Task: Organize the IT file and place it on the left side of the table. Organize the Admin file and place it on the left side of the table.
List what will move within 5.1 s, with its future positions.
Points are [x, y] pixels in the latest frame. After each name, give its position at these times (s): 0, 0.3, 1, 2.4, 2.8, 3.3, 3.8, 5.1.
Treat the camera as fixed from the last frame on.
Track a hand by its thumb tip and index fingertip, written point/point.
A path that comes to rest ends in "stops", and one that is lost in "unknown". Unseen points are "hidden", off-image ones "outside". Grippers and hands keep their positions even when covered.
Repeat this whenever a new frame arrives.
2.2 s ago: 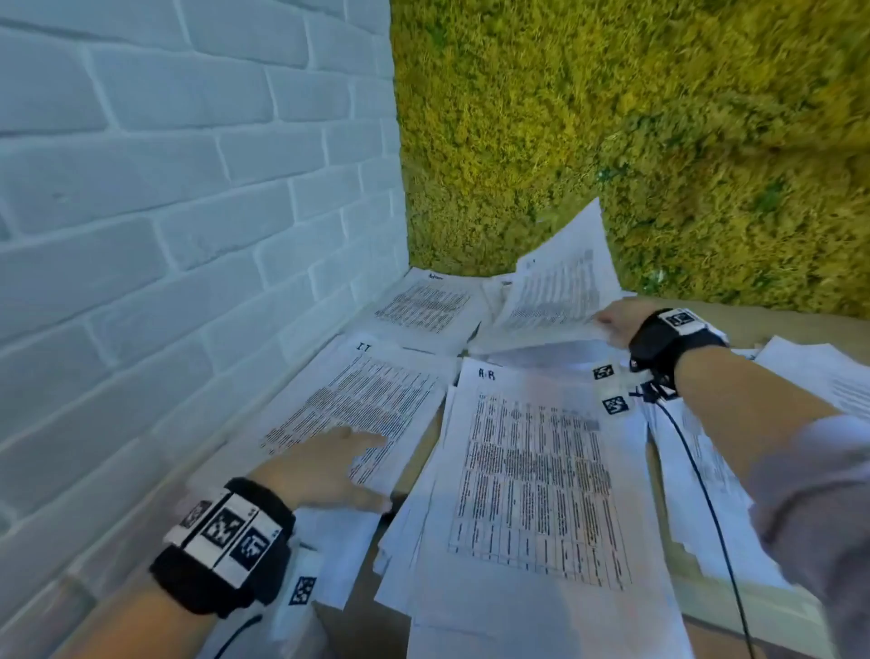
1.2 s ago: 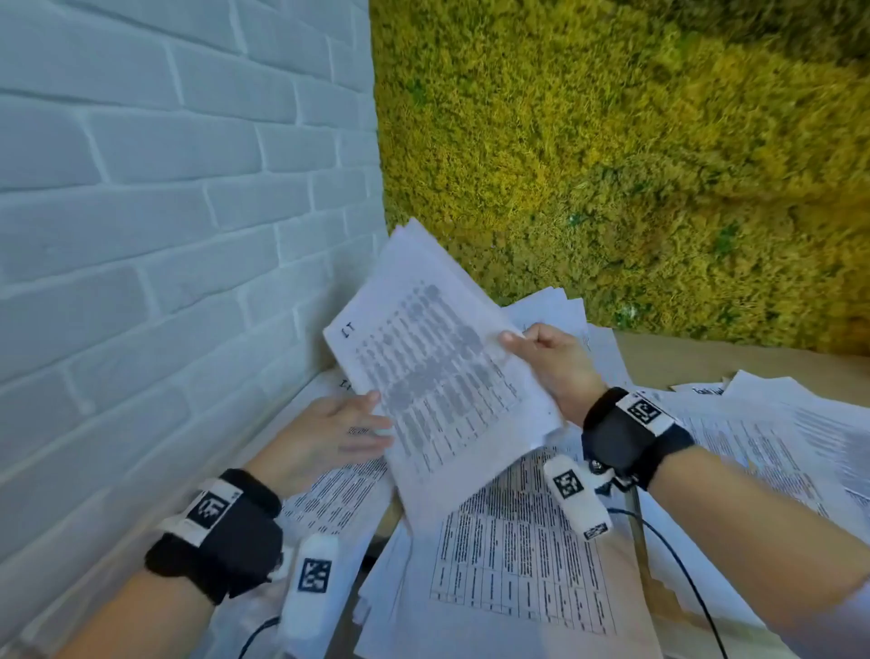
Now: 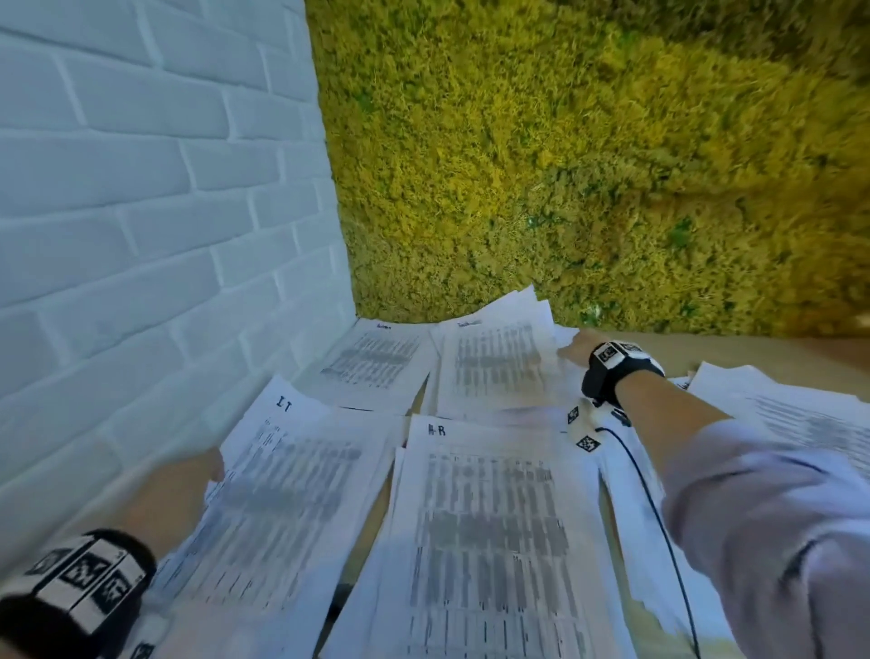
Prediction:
IT printed sheet: [312, 502] [293, 526] [293, 526] hidden hidden hidden hidden hidden
IT printed sheet: [652, 523] [652, 523] [778, 520] [281, 527] [329, 474] [329, 474] [329, 474] hidden
IT printed sheet: hidden hidden [809, 429] [809, 429] [785, 408] [748, 415] [590, 416] [281, 496]
right hand: [553, 352]/[569, 361] [714, 409]/[729, 390] [776, 507]/[804, 502] [363, 472]/[358, 462] [704, 440]/[705, 430] [843, 482]/[837, 465] [636, 380]/[620, 361] [443, 518]/[450, 470]

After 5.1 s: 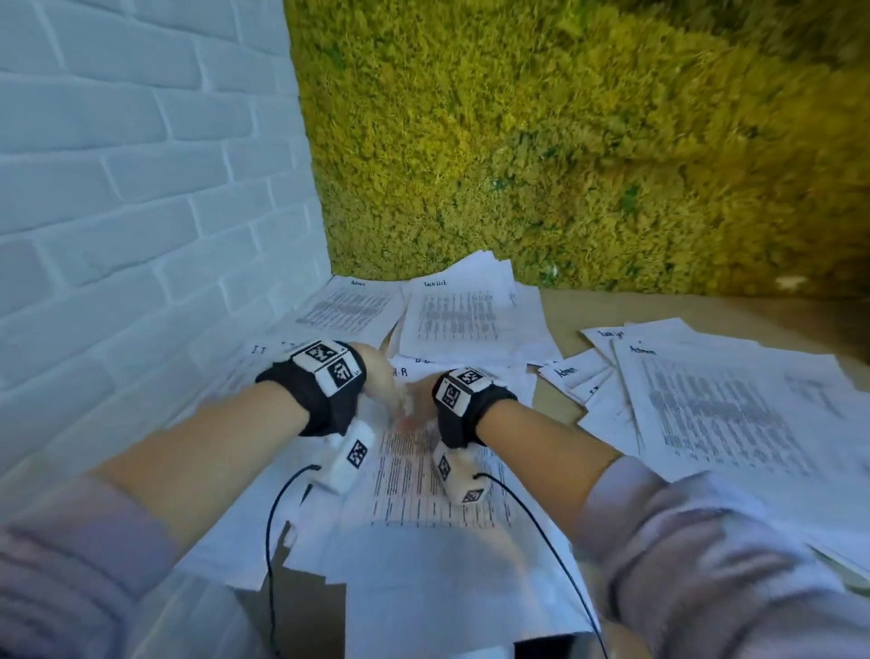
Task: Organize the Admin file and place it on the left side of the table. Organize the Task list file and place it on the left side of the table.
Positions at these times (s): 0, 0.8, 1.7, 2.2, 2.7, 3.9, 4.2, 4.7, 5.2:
Admin printed sheets: [720, 414] [679, 400] [657, 408] [695, 410] [549, 295] [331, 299] [345, 310] stops
left hand: [407, 414]/[382, 397] [631, 385]/[620, 398] [582, 400]/[591, 392] [612, 373]/[617, 375] [475, 209]/[443, 233] [301, 400]/[301, 370] [293, 394]/[297, 372] [624, 395]/[614, 394] [603, 434]/[641, 416]
right hand: [399, 434]/[409, 400] [669, 384]/[685, 392] [688, 413]/[720, 389] [780, 402]/[772, 395] [565, 231]/[571, 245] [381, 301]/[381, 300] [382, 321]/[386, 323] [651, 414]/[670, 388] [655, 436]/[654, 404]

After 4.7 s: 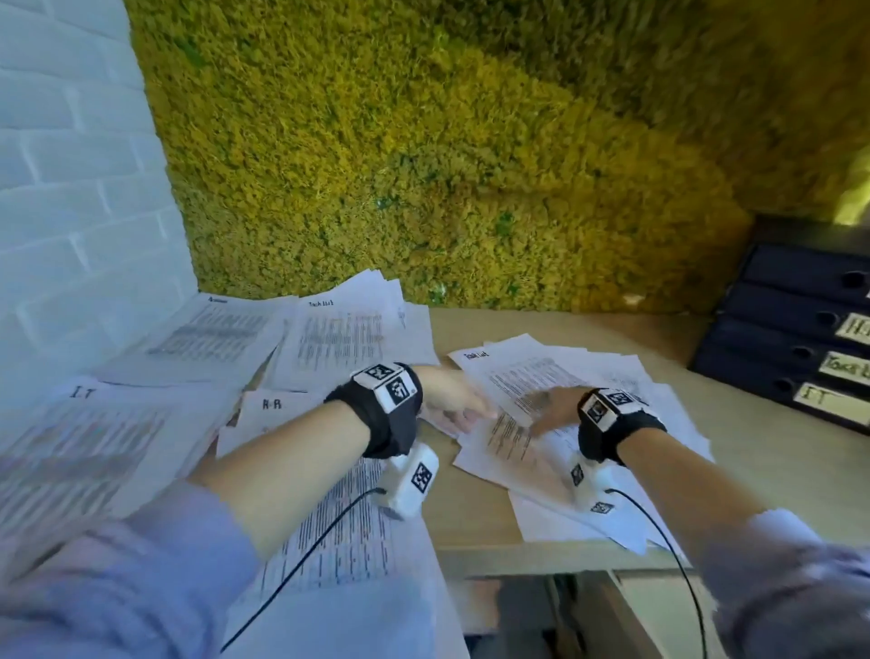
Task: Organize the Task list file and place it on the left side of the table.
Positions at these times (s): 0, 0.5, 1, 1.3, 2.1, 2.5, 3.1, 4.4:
Task list printed sheet: [537, 385] [531, 383] [529, 392] [451, 369] [383, 387] [387, 390] [391, 317] [365, 318]
Task list printed sheet: hidden hidden hidden hidden [612, 426] [482, 327] [404, 424] [347, 341]
Admin printed sheet: hidden hidden hidden hidden hidden [590, 419] [527, 431] hidden
left hand: [496, 417]/[489, 415] [481, 454]/[516, 432] [439, 401]/[456, 382] [448, 363]/[451, 368] [349, 405]/[349, 391] [342, 399]/[350, 404] [346, 405]/[357, 412] [318, 271]/[325, 274]
right hand: [524, 429]/[541, 401] [529, 450]/[529, 418] [538, 415]/[537, 414] [464, 368]/[456, 375] [509, 447]/[518, 431] [462, 358]/[461, 346] [527, 392]/[560, 384] [335, 180]/[351, 184]

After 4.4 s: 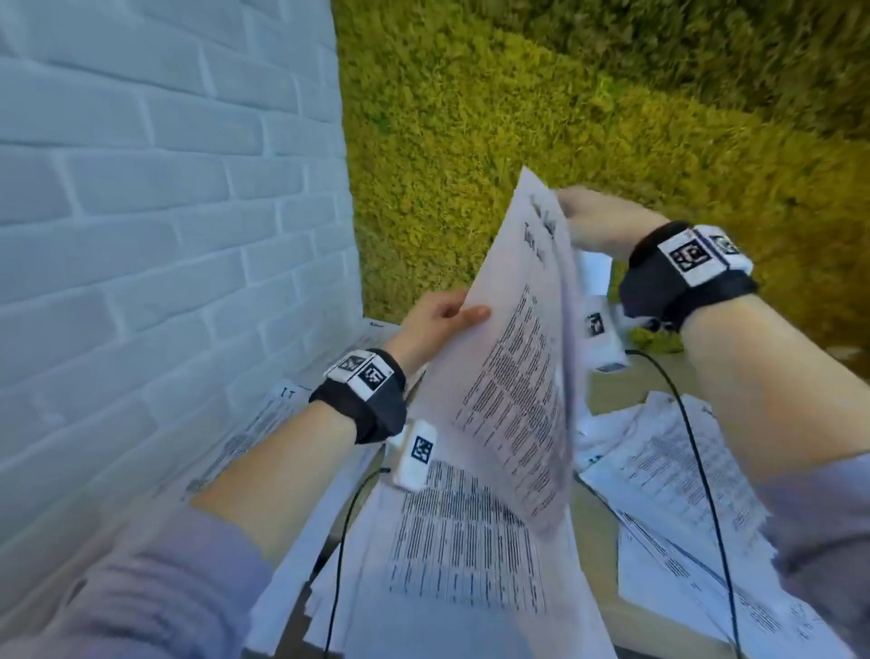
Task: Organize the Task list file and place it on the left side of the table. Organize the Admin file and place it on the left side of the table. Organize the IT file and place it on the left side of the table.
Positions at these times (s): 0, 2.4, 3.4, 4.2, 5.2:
Task list printed sheet: hidden [700, 476] [691, 469] [612, 398] [492, 376]
left hand: [490, 309]/[494, 312] [332, 441]/[336, 412] [629, 492]/[624, 445] [564, 380]/[535, 396] [591, 485]/[585, 471]
right hand: [514, 229]/[524, 231] [376, 368]/[380, 370] [745, 496]/[773, 486] [685, 454]/[675, 452] [744, 472]/[791, 442]

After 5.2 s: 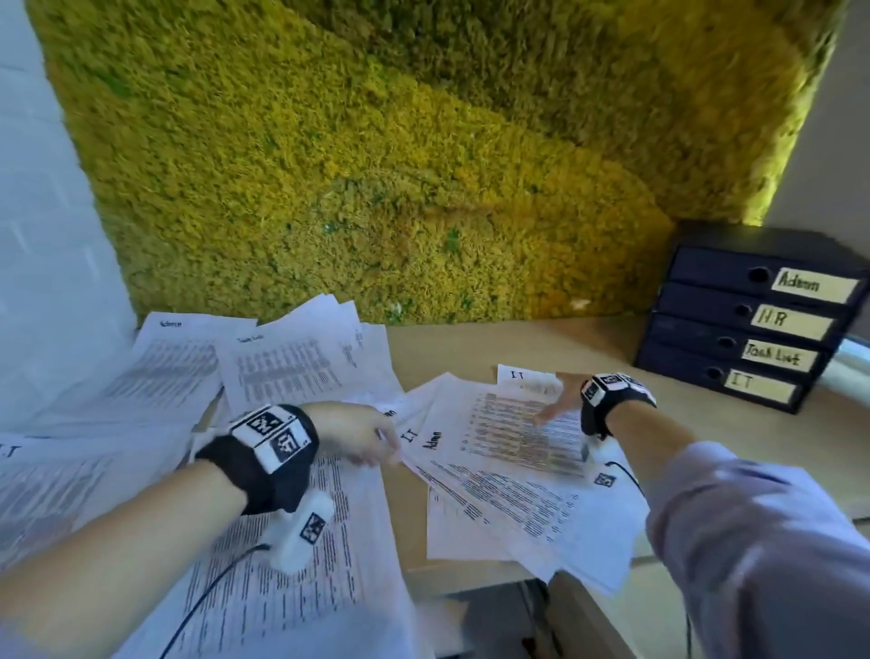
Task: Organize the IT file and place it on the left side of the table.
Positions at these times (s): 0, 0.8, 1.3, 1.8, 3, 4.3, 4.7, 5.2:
Admin printed sheet: [514, 435] [493, 354] [246, 362] [94, 325] [236, 375] [204, 383] stops
IT printed sheet: hidden hidden hidden hidden hidden [511, 421] [473, 389] [402, 375]
left hand: [395, 460]/[394, 448] [439, 393]/[403, 393] [145, 401]/[163, 364] outside [230, 517]/[200, 455] [449, 430]/[434, 420] [429, 399]/[432, 382] [325, 370]/[328, 383]
right hand: [520, 412]/[550, 380] [541, 336]/[535, 337] [305, 363]/[322, 337] [177, 345]/[207, 335] [319, 375]/[309, 369] [554, 387]/[548, 380] [529, 352]/[523, 356] [472, 334]/[495, 342]

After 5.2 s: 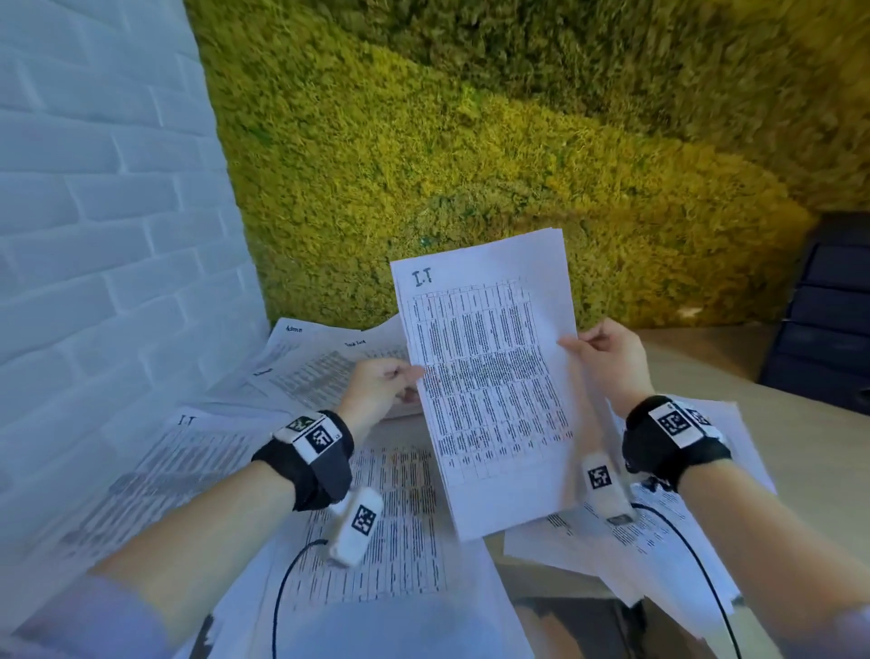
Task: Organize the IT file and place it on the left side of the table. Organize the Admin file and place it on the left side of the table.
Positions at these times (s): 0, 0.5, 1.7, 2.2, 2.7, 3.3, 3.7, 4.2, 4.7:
IT printed sheet: [489, 378] [361, 381] [150, 485] [150, 485] [150, 485] hidden hidden hidden hidden
IT printed sheet: hidden [499, 350] [437, 388] [483, 373] [386, 352] [195, 503] [186, 486] stops
IT printed sheet: hidden hidden hidden hidden [597, 457] [597, 457] [554, 466] [586, 469] [580, 467]
left hand: [420, 369]/[423, 381] [285, 361]/[291, 373] [375, 407]/[377, 405] [331, 411]/[324, 418] [243, 404]/[235, 406] [156, 485]/[173, 456] [446, 430]/[454, 429] [459, 483]/[463, 468] [527, 445]/[506, 428]
right hand: [560, 340]/[585, 348] [565, 325]/[568, 331] [492, 411]/[490, 418] [499, 400]/[500, 398] [430, 392]/[420, 382] [201, 524]/[207, 542] [529, 497]/[561, 478] [566, 491]/[566, 476] [573, 488]/[563, 432]

